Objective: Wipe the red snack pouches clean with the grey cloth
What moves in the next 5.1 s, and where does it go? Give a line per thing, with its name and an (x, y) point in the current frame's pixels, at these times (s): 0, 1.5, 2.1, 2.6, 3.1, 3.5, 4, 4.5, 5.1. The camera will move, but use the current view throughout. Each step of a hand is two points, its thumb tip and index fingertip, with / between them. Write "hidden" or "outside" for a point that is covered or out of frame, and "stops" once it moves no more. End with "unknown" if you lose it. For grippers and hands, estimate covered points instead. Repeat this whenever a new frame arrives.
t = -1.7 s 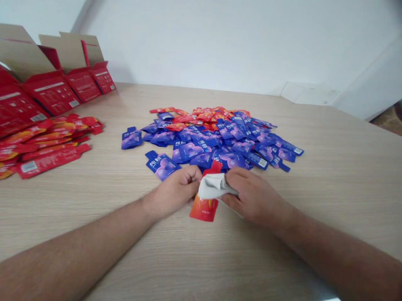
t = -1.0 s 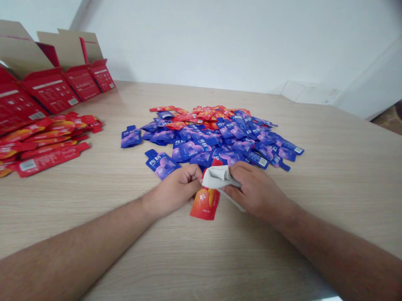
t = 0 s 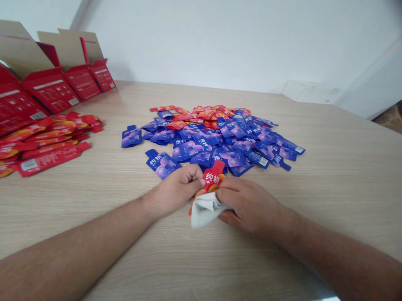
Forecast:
grey cloth: (207, 208) (216, 179) (207, 205) (214, 186) (219, 175) (219, 194) (216, 199) (213, 200) (210, 196)
red snack pouch: (209, 188) (206, 198) (208, 189) (205, 200) (208, 197) (187, 172) (40, 133) hidden hidden
left hand: (208, 181)/(203, 185) (209, 184)/(202, 187) (208, 182)/(202, 186) (209, 183)/(203, 186) (209, 183)/(203, 186) (183, 160)/(175, 164) (39, 133)/(42, 136) unknown
right hand: (220, 206)/(221, 204) (224, 187)/(227, 186) (222, 201)/(222, 200) (223, 192)/(226, 189) (225, 188)/(227, 185) (225, 199)/(225, 197) (222, 205)/(220, 201) (223, 204)/(220, 202) (217, 203)/(216, 194)

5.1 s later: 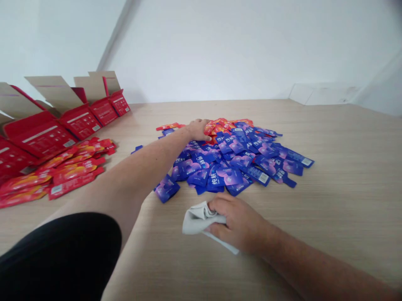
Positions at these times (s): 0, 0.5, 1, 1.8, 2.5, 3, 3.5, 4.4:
grey cloth: (201, 220) (198, 218) (199, 217) (197, 237) (197, 230) (197, 229) (197, 228) (197, 243)
bunch of red snack pouches: hidden (211, 130) (199, 134) (198, 185) stops
bunch of red snack pouches: hidden hidden hidden hidden (210, 134) (209, 133) (211, 141) (218, 165)
left hand: (210, 141)/(209, 121) (211, 135)/(211, 128) (201, 128)/(202, 125) (195, 165)/(196, 141) (212, 143)/(205, 133) (209, 138)/(206, 132) unknown
right hand: (207, 228)/(208, 219) (207, 228)/(210, 218) (207, 228)/(210, 218) (208, 247)/(210, 236) (205, 241)/(212, 229) (204, 241)/(212, 230) (205, 243)/(212, 231) (205, 255)/(208, 242)

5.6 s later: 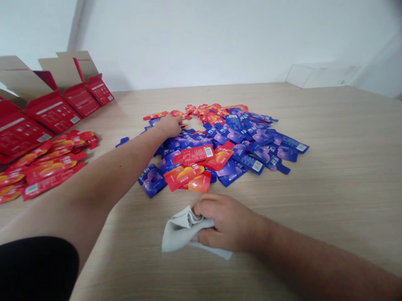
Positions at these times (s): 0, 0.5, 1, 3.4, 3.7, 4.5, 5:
grey cloth: (184, 229) (184, 230) (183, 227) (186, 222) (185, 219) (185, 215) (188, 220)
red snack pouch with barcode: hidden (187, 120) hidden (178, 148) stops
bunch of red snack pouches: hidden hidden hidden (169, 112) (167, 110) (182, 111) (176, 99)
right hand: (191, 243)/(196, 228) (190, 244)/(196, 228) (191, 242)/(199, 228) (197, 235)/(200, 223) (201, 237)/(201, 222) (194, 233)/(201, 219) (192, 236)/(201, 221)

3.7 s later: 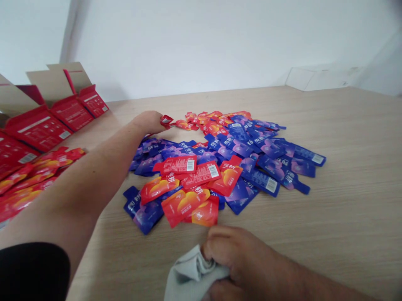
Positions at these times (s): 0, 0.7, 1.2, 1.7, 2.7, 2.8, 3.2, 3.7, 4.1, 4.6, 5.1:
grey cloth: (192, 275) (192, 269) (195, 277) (202, 280) (197, 282) (199, 280) (201, 281) (202, 277) (203, 278) stops
bunch of red snack pouches: (165, 122) (181, 121) (174, 113) (250, 144) (251, 162) stops
blue snack pouch: hidden hidden hidden hidden (110, 178) (110, 178) (110, 178) (110, 178) (110, 178) (112, 171) (141, 150)
left hand: (170, 130)/(163, 128) (184, 124)/(180, 123) (177, 118)/(179, 110) (247, 146)/(239, 141) (153, 127)/(147, 119) unknown
right hand: outside/(213, 282) (205, 300)/(213, 276) outside/(213, 278) outside/(215, 275) outside/(214, 279) outside/(212, 279) (206, 300)/(209, 279) (206, 296)/(206, 275) (206, 299)/(208, 280) outside/(214, 287) (207, 300)/(213, 286)

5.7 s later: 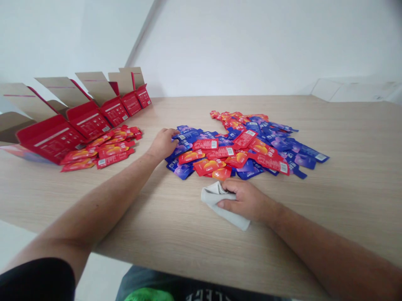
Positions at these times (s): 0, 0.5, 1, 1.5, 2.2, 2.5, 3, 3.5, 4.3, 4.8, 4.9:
grey cloth: (217, 196) (217, 199) (217, 197) (216, 198) (225, 241) (215, 199) (221, 175) (217, 179) (209, 196) (208, 200) (219, 179)
red snack pouch: (191, 156) (191, 156) (195, 156) (190, 145) (219, 193) (211, 188) (210, 196) (209, 200) (207, 202) (209, 198) (210, 198)
left hand: (177, 141)/(179, 134) (178, 150)/(180, 143) (188, 162)/(193, 157) (188, 152)/(188, 155) (211, 190)/(206, 192) (206, 182)/(200, 186) (207, 186)/(202, 190) stops
right hand: (219, 205)/(224, 201) (218, 206)/(219, 200) (218, 205)/(219, 199) (217, 205)/(221, 200) (229, 262)/(229, 237) (214, 211)/(216, 200) (222, 181)/(226, 176) (221, 189)/(224, 189) (218, 197)/(221, 196) (218, 199)/(219, 197) (220, 190)/(225, 189)

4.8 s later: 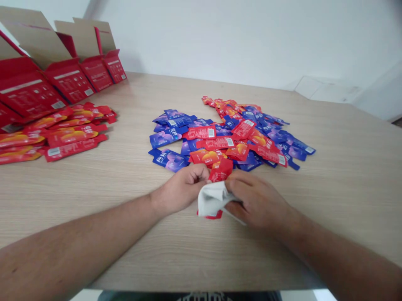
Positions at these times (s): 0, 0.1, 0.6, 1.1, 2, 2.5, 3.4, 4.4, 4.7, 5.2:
grey cloth: (214, 199) (227, 174) (219, 186) (220, 184) (223, 179) (215, 200) (227, 175) (226, 177) (220, 188) (226, 175)
right hand: (227, 197)/(229, 196) (229, 186)/(234, 185) (228, 190)/(234, 189) (229, 189)/(233, 187) (230, 189)/(234, 187) (228, 198)/(233, 196) (230, 187)/(235, 185) (230, 189)/(234, 186) (229, 194)/(233, 192) (230, 188)/(234, 185)

